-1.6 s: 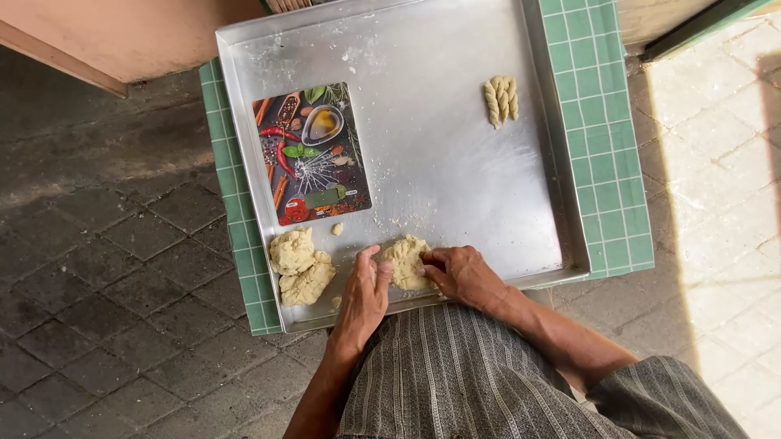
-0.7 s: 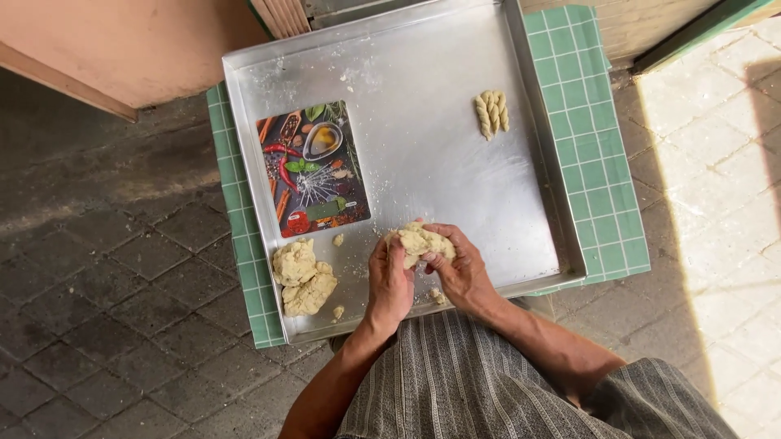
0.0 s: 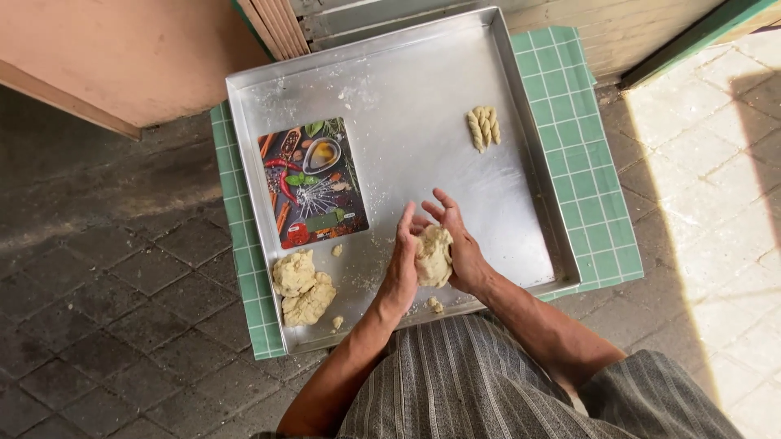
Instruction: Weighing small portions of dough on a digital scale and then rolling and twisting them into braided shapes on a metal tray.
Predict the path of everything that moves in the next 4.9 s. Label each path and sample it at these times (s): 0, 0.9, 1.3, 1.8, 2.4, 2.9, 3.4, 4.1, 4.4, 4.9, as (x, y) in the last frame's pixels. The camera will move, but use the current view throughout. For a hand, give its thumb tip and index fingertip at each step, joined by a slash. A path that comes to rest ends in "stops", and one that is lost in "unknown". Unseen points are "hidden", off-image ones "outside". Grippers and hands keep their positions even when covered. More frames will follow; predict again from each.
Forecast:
large lump of dough: (433, 256) (413, 209) (406, 255) (401, 255) (410, 250) (426, 247) (429, 246) (427, 265) (425, 262) (420, 276)
left hand: (404, 234)/(412, 205) (417, 304)/(413, 271) (416, 304)/(415, 295) (415, 257)/(404, 233) (372, 243)/(414, 218) (416, 245)/(413, 222) (404, 235)/(417, 232) (388, 261)/(410, 224) (396, 253)/(417, 259) (408, 256)/(424, 250)
right hand: (449, 206)/(434, 191) (381, 162)/(398, 115) (390, 275)/(394, 214) (415, 273)/(408, 247) (424, 246)/(423, 213) (450, 208)/(449, 195) (432, 229)/(439, 231) (442, 289)/(427, 250) (414, 262)/(428, 247) (442, 237)/(423, 242)

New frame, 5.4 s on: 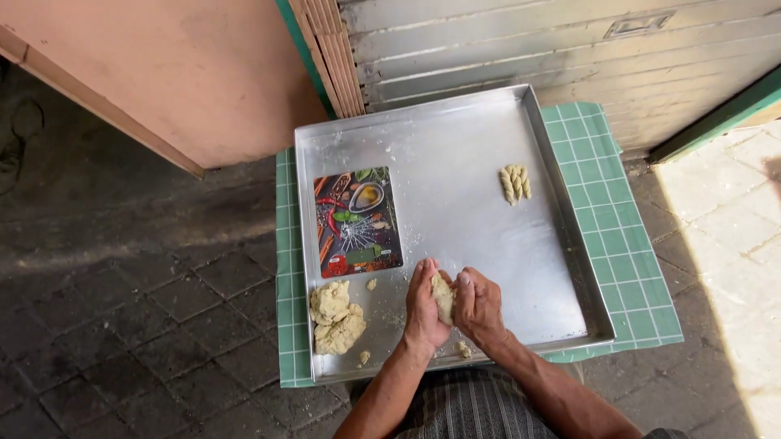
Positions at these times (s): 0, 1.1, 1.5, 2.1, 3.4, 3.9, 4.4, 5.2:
large lump of dough: (442, 298) (444, 270) (453, 290) (447, 274) (451, 278) (443, 278) (448, 297) (453, 285)
left hand: (423, 264)/(440, 269) (421, 252)/(439, 261) (426, 265)/(440, 241) (424, 255)/(438, 258) (415, 252)/(442, 265) (397, 254)/(427, 260) (416, 253)/(435, 282) (414, 247)/(441, 272)
right hand: (464, 276)/(451, 291) (471, 255)/(446, 254) (471, 247)/(456, 247) (469, 242)/(444, 266) (452, 276)/(452, 261) (432, 307)/(452, 265) (458, 282)/(450, 283) (459, 279)/(456, 290)

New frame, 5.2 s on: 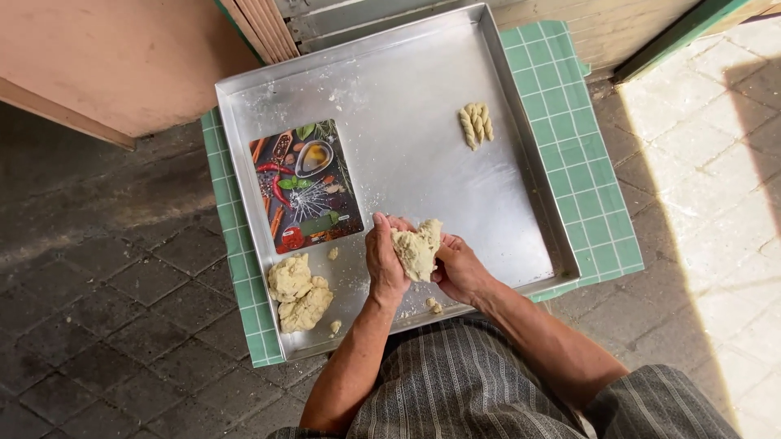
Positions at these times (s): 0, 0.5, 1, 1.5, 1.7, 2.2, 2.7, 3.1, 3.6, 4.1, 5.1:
large lump of dough: (417, 250) (427, 241) (416, 252) (414, 247) (420, 254) (417, 229) (411, 239) (423, 235) (417, 258) (398, 277) (384, 280)
small dough portion: hidden hidden hidden hidden hidden hidden hidden hidden hidden (417, 253) (445, 264)
left hand: (369, 215)/(402, 239) (389, 220)/(419, 203) (380, 218)/(410, 247) (378, 220)/(406, 222) (388, 226)/(412, 250) (369, 228)/(396, 202) (391, 234)/(381, 222) (394, 231)/(407, 205) (397, 242)/(411, 253) (387, 255)/(395, 268) (385, 285)/(383, 270)
right hand: (424, 241)/(422, 253) (411, 271)/(422, 222) (423, 250)/(424, 264) (417, 249)/(414, 226) (428, 234)/(426, 227) (421, 252)/(427, 223) (434, 231)/(437, 217) (419, 239)/(429, 213) (433, 240)/(432, 239) (420, 256)/(416, 250) (451, 274)/(444, 265)

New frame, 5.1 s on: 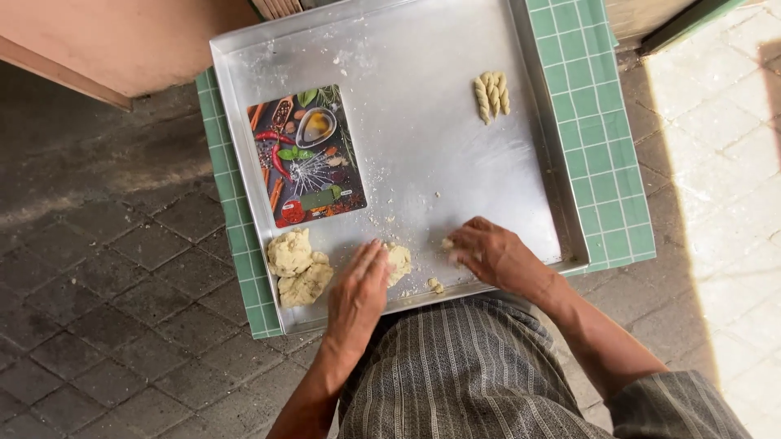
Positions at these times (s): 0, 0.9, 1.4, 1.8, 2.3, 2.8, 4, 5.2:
small dough portion: (449, 246) (429, 276) (400, 287) (417, 222) (403, 255) (396, 251) (408, 231) (415, 238)
left hand: (387, 266)/(385, 250) (388, 270)/(378, 240) (387, 297)/(390, 284) (365, 288)/(368, 262) (400, 272)/(396, 242) (390, 261)/(390, 249) (412, 250)/(393, 213) (394, 279)/(372, 233)
right hand: (455, 257)/(448, 247) (435, 281)/(427, 277) (400, 290)/(391, 285) (418, 230)/(409, 208) (405, 259)/(399, 253) (397, 250)/(400, 252) (413, 227)/(412, 228) (416, 240)/(417, 237)

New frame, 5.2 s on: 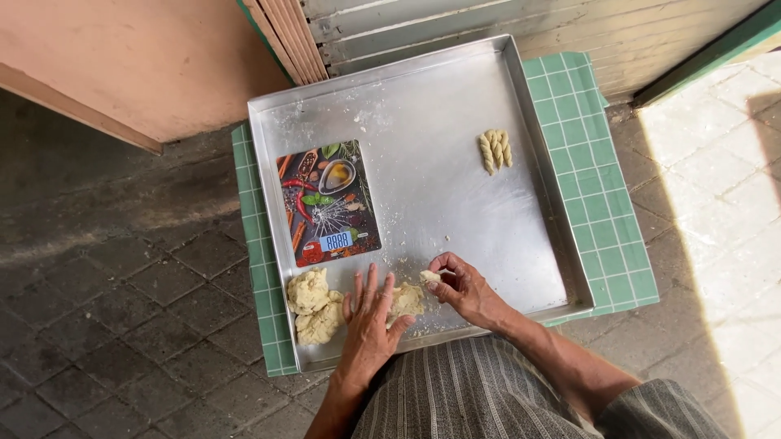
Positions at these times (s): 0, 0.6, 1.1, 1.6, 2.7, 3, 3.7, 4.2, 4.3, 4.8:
small dough portion: (430, 279) (413, 293) (364, 266) (327, 196) (325, 198) (345, 202) (409, 268) (365, 251) (337, 223) (329, 205)
left hand: (410, 318)/(389, 273) (427, 306)/(420, 286) (373, 275)/(370, 260) (323, 200)/(318, 186) (321, 201)/(308, 177) (343, 210)/(341, 205) (410, 280)/(414, 254) (371, 265)/(379, 259) (345, 228)/(347, 216) (294, 186)/(292, 170)
right hand: (431, 282)/(432, 279) (429, 290)/(426, 291) (449, 273)/(439, 273) (444, 261)/(438, 261) (440, 246)/(433, 242) (440, 246)/(432, 243) (410, 264)/(406, 268) (447, 272)/(439, 266) (453, 262)/(446, 253) (460, 242)/(458, 231)

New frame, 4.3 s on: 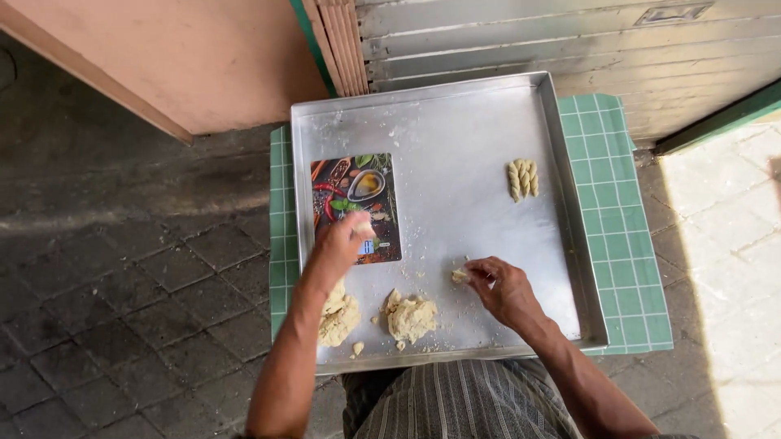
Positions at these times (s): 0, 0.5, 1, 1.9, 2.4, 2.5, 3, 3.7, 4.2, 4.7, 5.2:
small dough portion: (364, 229) (357, 210) (357, 210) (357, 210) (356, 211) (361, 212) (424, 262) (356, 205) stops
left hand: (372, 235)/(375, 223) (330, 188)/(328, 173) (270, 219)/(273, 195) (279, 216)/(281, 194) (359, 216)/(356, 189) (363, 217)/(364, 196) (438, 271)/(431, 256) (362, 204)/(353, 189) (261, 249)/(283, 225) (244, 254)/(275, 222) (251, 252)/(279, 223)
right hand: (471, 281)/(466, 272) (480, 262)/(479, 251) (479, 253)/(475, 250) (479, 250)/(476, 250) (480, 253)/(475, 252) (476, 257)/(471, 256) (433, 264)/(432, 259) (458, 272)/(449, 272) (485, 255)/(481, 246) stops

